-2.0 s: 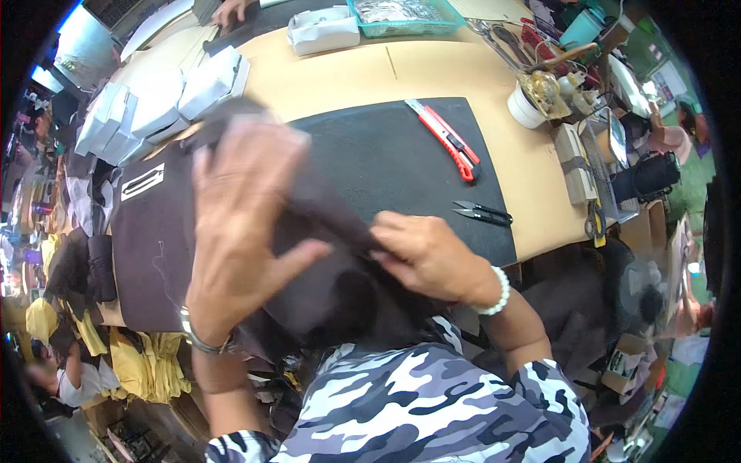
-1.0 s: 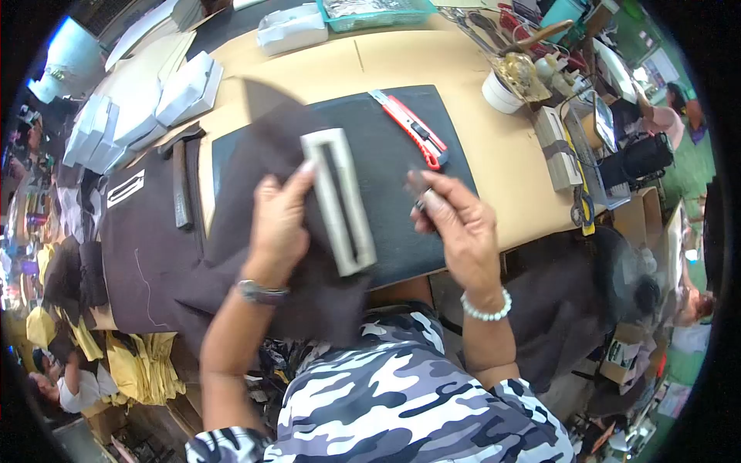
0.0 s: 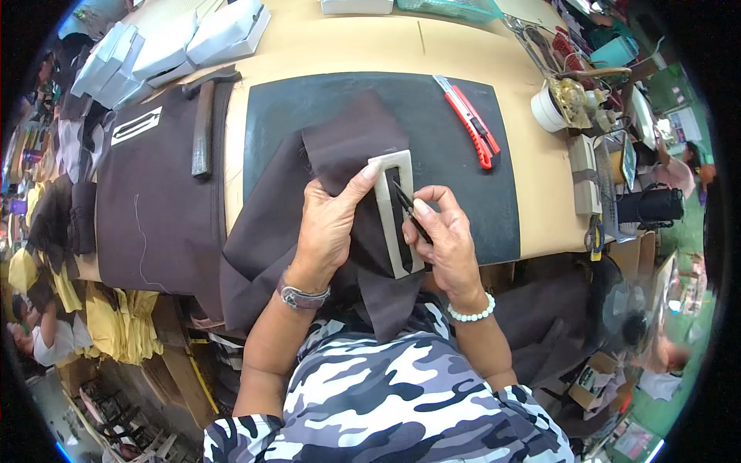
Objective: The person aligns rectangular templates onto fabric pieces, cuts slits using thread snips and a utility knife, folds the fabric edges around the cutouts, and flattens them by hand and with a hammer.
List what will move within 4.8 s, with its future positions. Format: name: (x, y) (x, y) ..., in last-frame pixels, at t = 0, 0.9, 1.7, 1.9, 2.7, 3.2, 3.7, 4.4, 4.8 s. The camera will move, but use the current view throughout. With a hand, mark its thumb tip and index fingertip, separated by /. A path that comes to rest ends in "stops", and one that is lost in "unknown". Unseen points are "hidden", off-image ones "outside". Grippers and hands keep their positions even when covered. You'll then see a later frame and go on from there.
dark brown fabric piece with white rectangular frame: (313, 197) (310, 203) (310, 206) (313, 202) (323, 199) (312, 200) (318, 219) (327, 247) (325, 243)
black thread snips: (409, 208) (399, 205) (404, 202) (410, 203) (467, 213) (492, 218) stops
left hand: (371, 166)/(373, 156) (367, 172)/(365, 161) (378, 185)/(379, 177) (382, 180)/(382, 171) (397, 186)/(400, 176) (375, 166)/(379, 156) (344, 159)/(348, 149) (380, 218)/(384, 209) (367, 214)/(374, 208)
right hand: (417, 201)/(414, 196) (413, 214)/(413, 214) (415, 209)/(420, 211) (426, 211)/(430, 209) (418, 191)/(420, 185) (420, 153)/(419, 141) (430, 237)/(440, 202) (411, 226)/(414, 203) (423, 245)/(421, 228)

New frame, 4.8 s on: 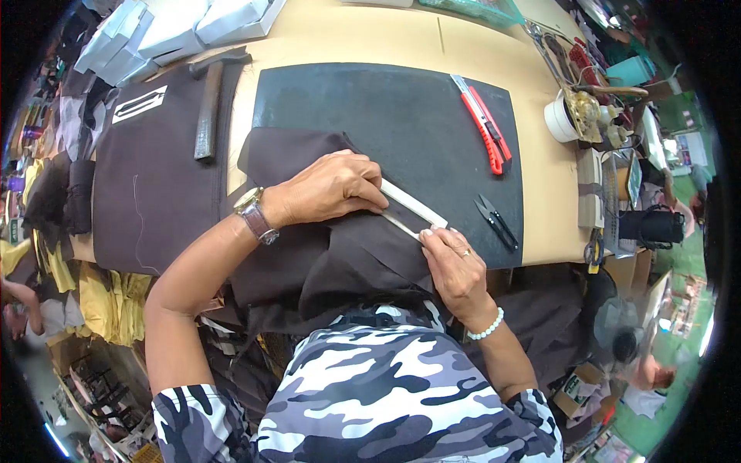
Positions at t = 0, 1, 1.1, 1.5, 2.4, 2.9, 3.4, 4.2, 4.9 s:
dark brown fabric piece with white rectangular frame: (330, 237) (320, 235) (318, 236) (314, 238) (303, 213) (310, 144) (260, 11) (356, 123) (365, 148)
left hand: (375, 211)/(382, 206) (345, 198)/(343, 181) (344, 196)/(343, 177) (329, 190)/(327, 159) (333, 284)/(327, 261) (259, 219)/(268, 209) unknown
right hand: (428, 247)/(429, 230) (393, 203)/(400, 158) (376, 194)/(382, 148) (371, 193)/(382, 145) (276, 130)/(283, 106) (507, 4)/(484, 3) outside (501, 161)/(500, 123) (418, 215)/(418, 194)

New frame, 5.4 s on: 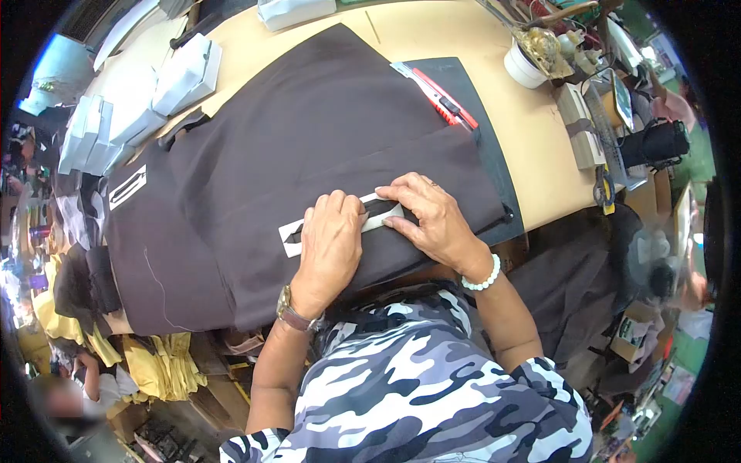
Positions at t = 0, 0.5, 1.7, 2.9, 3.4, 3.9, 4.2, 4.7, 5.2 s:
dark brown fabric piece with white rectangular frame: (330, 156) (344, 149) (313, 166) (301, 184) (289, 185) (186, 212) (52, 266) (208, 429) (149, 313)
left hand: (362, 216)/(357, 214) (361, 226)/(357, 214) (308, 257)/(301, 251) (290, 263)/(272, 251) (242, 244)/(224, 222) (64, 250)/(56, 238) unknown
right hand: (391, 220)/(384, 192) (393, 219)/(383, 194) (325, 236)/(318, 190) unknown

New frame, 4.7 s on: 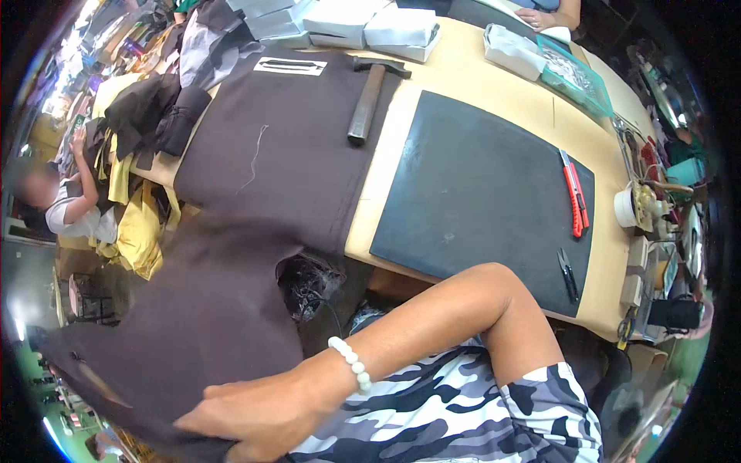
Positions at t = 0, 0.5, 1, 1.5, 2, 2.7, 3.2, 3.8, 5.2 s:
dark brown fabric piece with white rectangular frame: (197, 330) (228, 162) (267, 97) (262, 74) (289, 103) (310, 104) (291, 104) (284, 116) (459, 215)
hammer with wooden handle: (368, 97) (368, 97) (368, 97) (368, 97) hidden hidden (383, 78) (319, 75) (405, 115)
left hand: (78, 325)/(72, 322) (180, 88)/(162, 84) (222, 43)/(199, 44) (165, 57)/(149, 66) (257, 58)/(233, 56) (325, 67)/(301, 56) (331, 67)/(301, 55) (325, 74)/(304, 63) (376, 74)/(365, 43)
right hand: (229, 459)/(193, 444) (334, 113)/(338, 92) (350, 59)/(367, 44) (323, 37)/(351, 7) (383, 72)/(405, 53) (390, 78)/(408, 61) (384, 64)/(418, 45) (313, 69)/(319, 45) (576, 382)/(586, 403)

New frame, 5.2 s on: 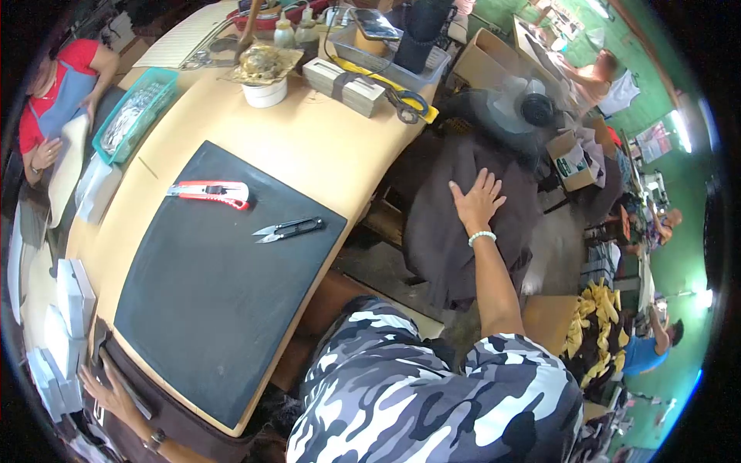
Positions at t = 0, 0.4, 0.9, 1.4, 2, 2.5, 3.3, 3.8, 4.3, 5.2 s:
dark brown fabric piece with white rectangular frame: (469, 220) (466, 216) (472, 207) (456, 209) (383, 204) (274, 227) (198, 271) (139, 310) (36, 318) (195, 383)
left hand: (103, 365)/(81, 363) (130, 345)/(102, 333) (397, 272)/(386, 233) (419, 197)/(422, 200) (362, 174)/(370, 170) (174, 180)/(187, 149) (51, 218)/(54, 165) unknown
right hand: (454, 185)/(487, 170) (496, 194)/(498, 190) (462, 210)/(458, 201) (487, 221)/(500, 215) (484, 217)/(497, 202) (489, 193)/(506, 186) (255, 225)/(217, 170) (160, 190)/(157, 183) unknown

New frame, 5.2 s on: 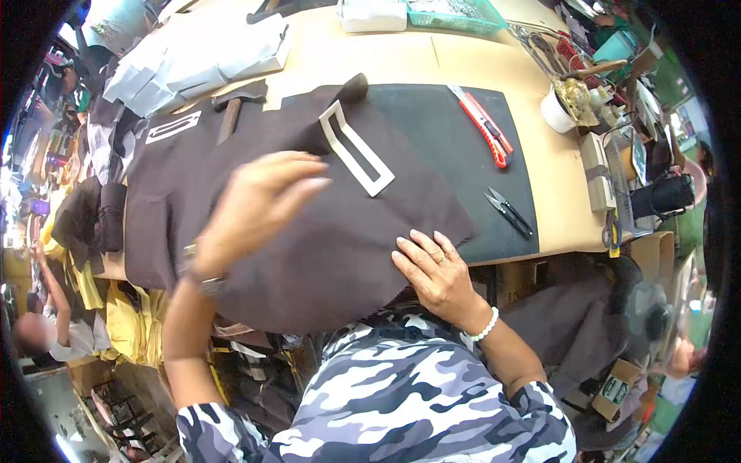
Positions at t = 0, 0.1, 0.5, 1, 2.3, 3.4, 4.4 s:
dark brown fabric piece with white rectangular frame: (313, 214) (320, 217) (337, 210) (329, 220) (290, 207) (296, 209) (306, 211)
red utility knife: (482, 125) (482, 125) (482, 125) (477, 115) (385, 159) (360, 126) (405, 194)
left hand: (318, 194)/(317, 165) (370, 192)/(355, 139) (388, 197)/(359, 121) (391, 195)/(355, 120) (388, 194)/(341, 113) stops
right hand: (412, 276)/(401, 254) (418, 285)/(407, 263) (428, 275)/(433, 240) (492, 139)/(507, 128) (396, 178)/(387, 146) (367, 129)/(365, 120) (429, 209)/(416, 187)

